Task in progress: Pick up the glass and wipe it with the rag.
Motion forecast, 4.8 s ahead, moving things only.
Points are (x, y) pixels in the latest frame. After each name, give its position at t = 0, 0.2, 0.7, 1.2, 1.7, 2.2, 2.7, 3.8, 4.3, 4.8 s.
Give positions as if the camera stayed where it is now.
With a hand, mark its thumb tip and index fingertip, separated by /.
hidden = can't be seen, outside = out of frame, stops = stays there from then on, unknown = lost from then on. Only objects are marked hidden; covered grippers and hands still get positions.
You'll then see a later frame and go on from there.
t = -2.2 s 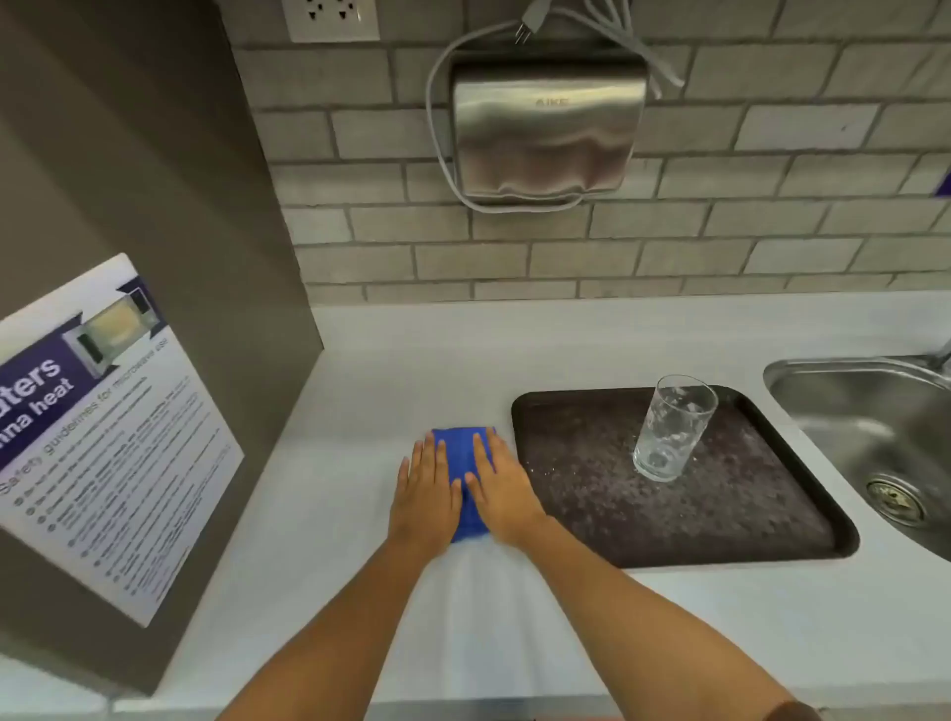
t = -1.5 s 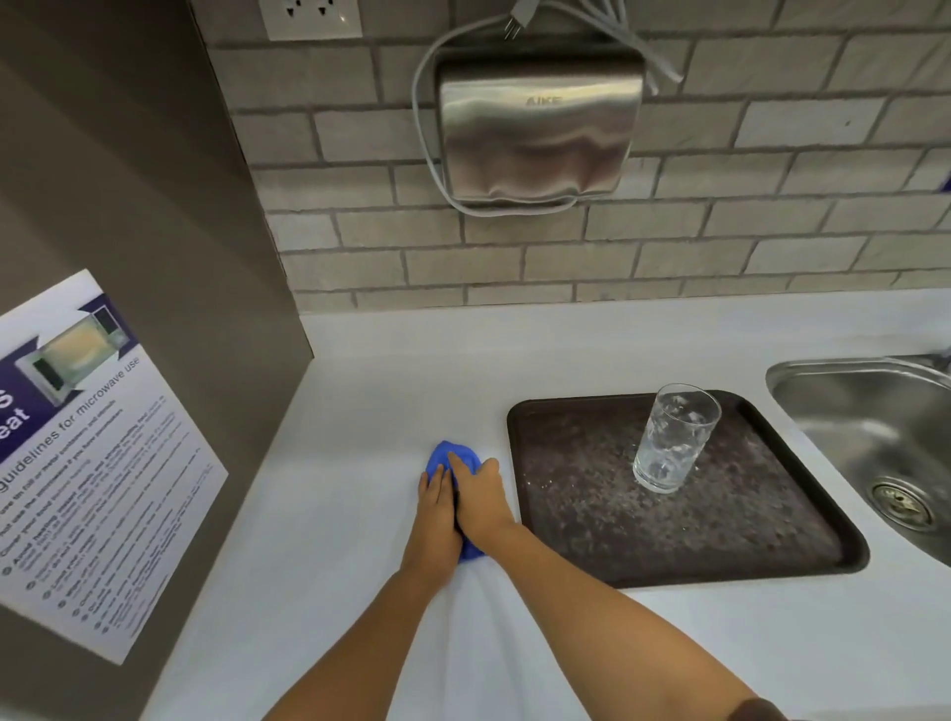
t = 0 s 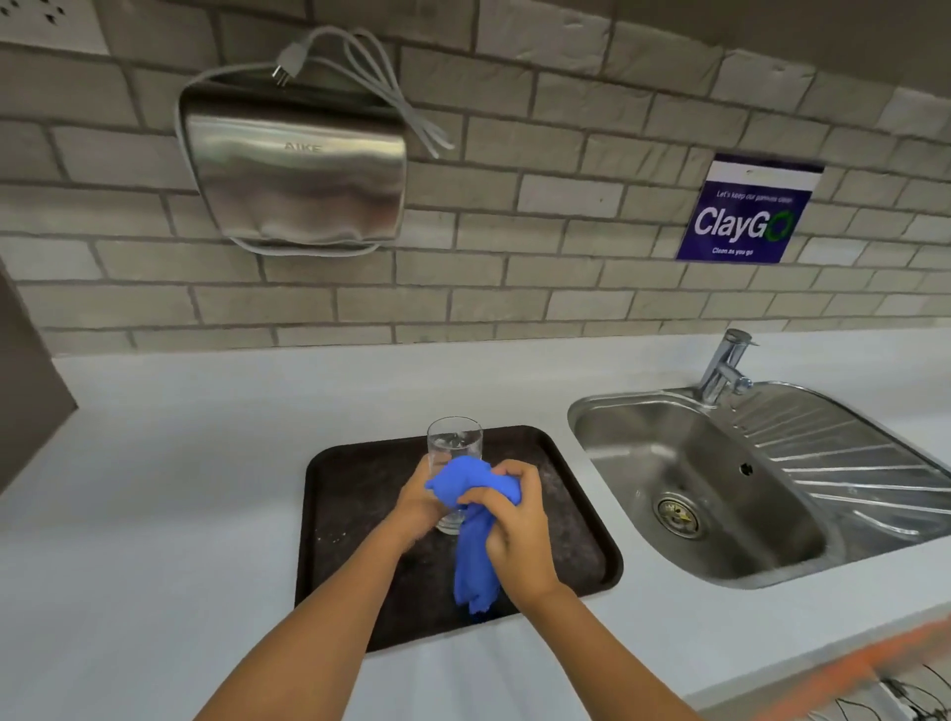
blue rag: (474, 520) (439, 498) (391, 514) (383, 523) (394, 512) (399, 521) (388, 518) (408, 521) (405, 514) (399, 506)
clear drinking glass: (455, 464) (419, 461) (370, 446) (377, 449) (375, 451) (372, 458) (385, 452) (395, 455) (388, 446) (387, 453)
left hand: (459, 493)/(461, 481) (431, 480)/(426, 486) (391, 465)/(396, 472) (388, 466)/(409, 466) (378, 464)/(407, 467) (386, 463)/(419, 458) (385, 452)/(423, 459) (392, 437)/(444, 449) (379, 423)/(438, 449) (374, 432)/(428, 453)
right hand: (475, 517)/(473, 496) (454, 474)/(446, 459) (367, 502)/(400, 463) (389, 483)/(403, 427) (417, 450)/(436, 419) (414, 449)/(415, 419) (402, 460)/(400, 416) (419, 475)/(417, 431) (397, 475)/(384, 431) (420, 441)/(414, 407)

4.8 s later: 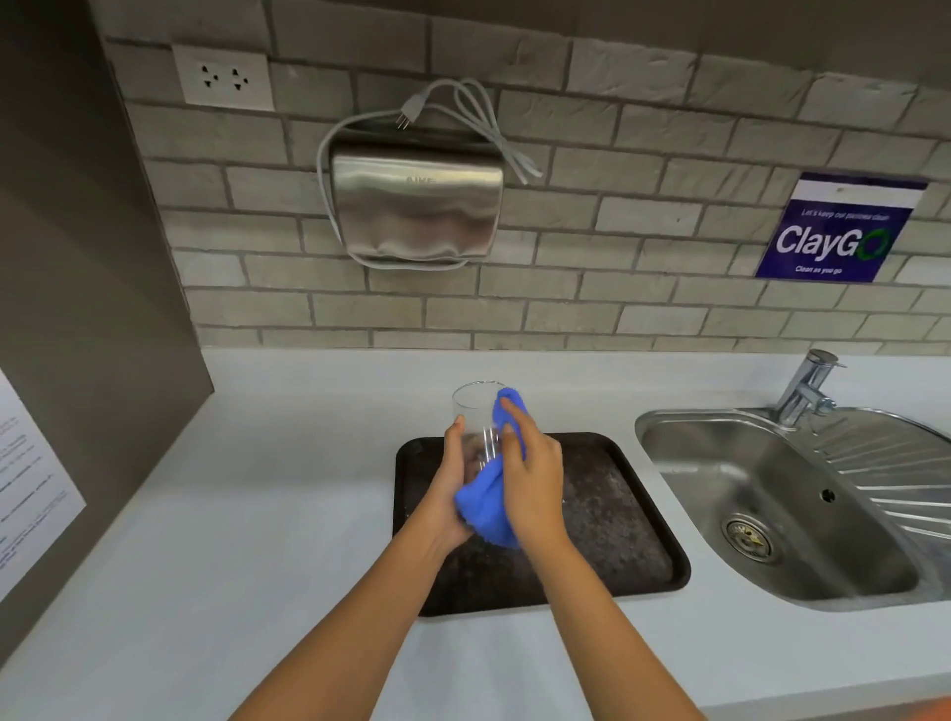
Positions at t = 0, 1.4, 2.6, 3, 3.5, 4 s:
blue rag: (492, 483) (510, 475) (480, 458) (495, 463) (483, 468) (488, 469)
clear drinking glass: (480, 439) (491, 436) (466, 420) (483, 422) stops
left hand: (468, 420)/(511, 443) (492, 413)/(518, 426) (463, 397)/(497, 410) (472, 400)/(492, 418) (475, 408)/(499, 418) (468, 395)/(496, 406)
right hand: (509, 430)/(505, 400) (521, 418)/(511, 397) (484, 423)/(477, 397) (509, 405)/(506, 383) (495, 418)/(492, 392) (504, 413)/(497, 393)

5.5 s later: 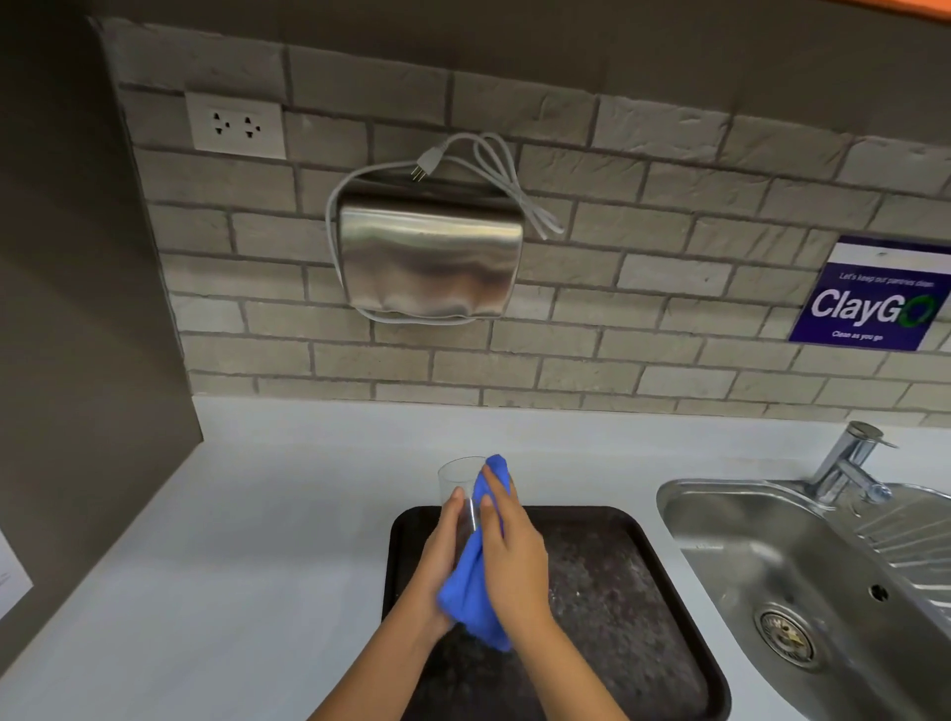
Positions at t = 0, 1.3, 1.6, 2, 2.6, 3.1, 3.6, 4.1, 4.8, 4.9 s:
blue rag: (475, 562) (488, 591) (490, 577) (496, 543) (505, 556) (483, 546) (492, 549) (502, 560) (502, 544) (508, 543)
clear drinking glass: hidden (476, 503) (479, 500) (478, 519) (480, 501) (477, 495) (478, 495) (479, 496) (487, 517) (491, 517)
right hand: (484, 498)/(477, 464) (509, 514)/(497, 498) (506, 517)/(508, 486) (505, 475)/(499, 447) (516, 477)/(491, 476) (490, 513)/(492, 474) (505, 485)/(505, 454) (513, 471)/(477, 491) (522, 472)/(519, 449) (531, 465)/(522, 451)

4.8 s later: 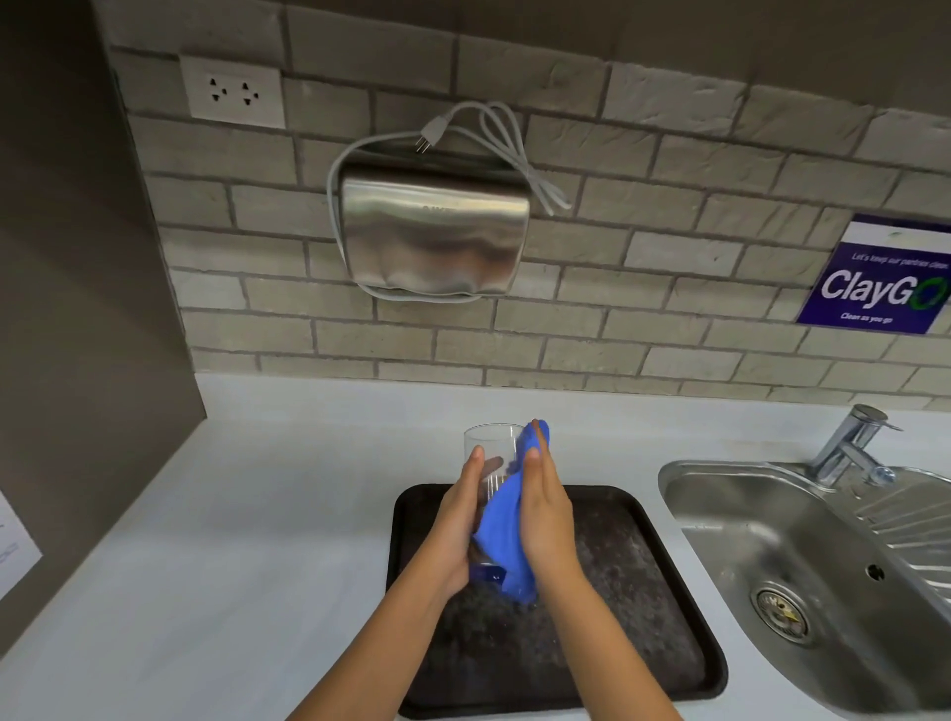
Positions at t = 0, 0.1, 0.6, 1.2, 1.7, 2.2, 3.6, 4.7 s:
blue rag: (507, 520) (512, 519) (509, 529) (506, 514) (512, 512) (506, 507) (543, 538) (567, 576)
clear drinking glass: (492, 494) (496, 493) (487, 466) (486, 466) (481, 457) (501, 453) (537, 466) (537, 496)
left hand: (486, 453)/(516, 464) (489, 447)/(525, 465) (460, 428)/(507, 444) (487, 457)/(507, 459) (488, 454)/(503, 453) (492, 442)/(519, 461) (517, 446)/(553, 459) (548, 503)/(518, 463)
right hand: (527, 450)/(524, 427) (537, 442)/(527, 429) (522, 444)/(503, 439) (486, 488)/(485, 448) (486, 476)/(488, 433) (508, 458)/(512, 419) (568, 466)/(567, 443) (586, 531)/(584, 503)

